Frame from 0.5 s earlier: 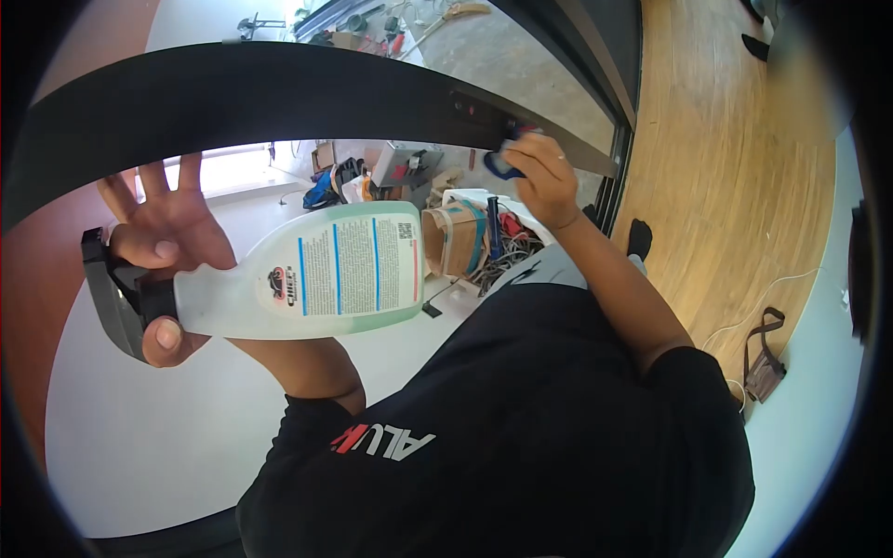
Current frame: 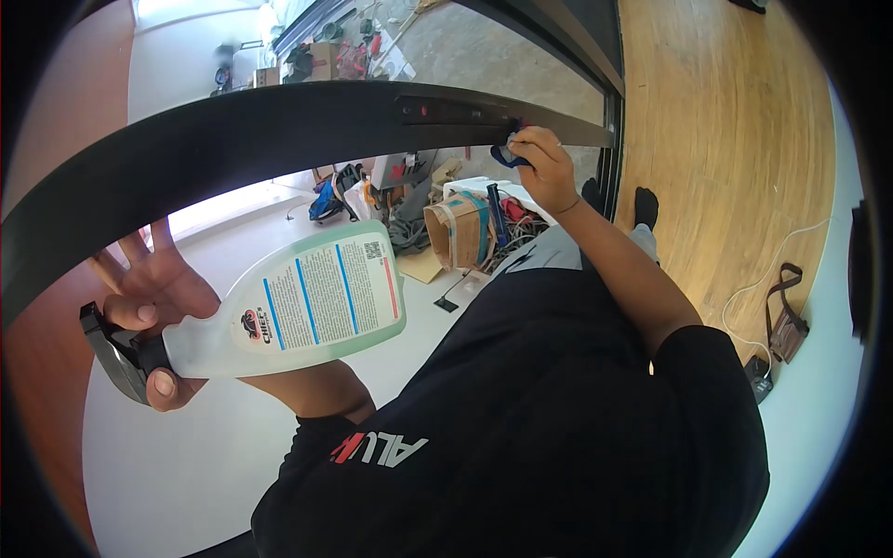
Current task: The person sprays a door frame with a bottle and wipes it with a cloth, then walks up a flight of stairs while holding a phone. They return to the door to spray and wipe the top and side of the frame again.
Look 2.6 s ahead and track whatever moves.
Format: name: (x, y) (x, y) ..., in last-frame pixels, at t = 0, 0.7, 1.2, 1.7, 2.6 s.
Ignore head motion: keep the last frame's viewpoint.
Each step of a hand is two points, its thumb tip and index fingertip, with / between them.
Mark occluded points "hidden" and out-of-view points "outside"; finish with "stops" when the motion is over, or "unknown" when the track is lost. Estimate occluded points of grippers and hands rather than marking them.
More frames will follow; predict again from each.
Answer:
spray bottle with black trigger: (272, 314) (273, 327) (278, 334) (238, 414) (273, 430)
small dark blue cloth: (508, 152) (529, 145) (539, 147) (484, 175) (530, 166)
left hand: (173, 383)/(134, 322) (181, 395)/(133, 340) (185, 405)/(138, 350) (216, 417)/(156, 352) (228, 432)/(161, 335)
right hand: (512, 160)/(503, 149) (532, 161)/(524, 149) (542, 156)/(539, 142) (492, 173)/(481, 165) (530, 171)/(518, 162)

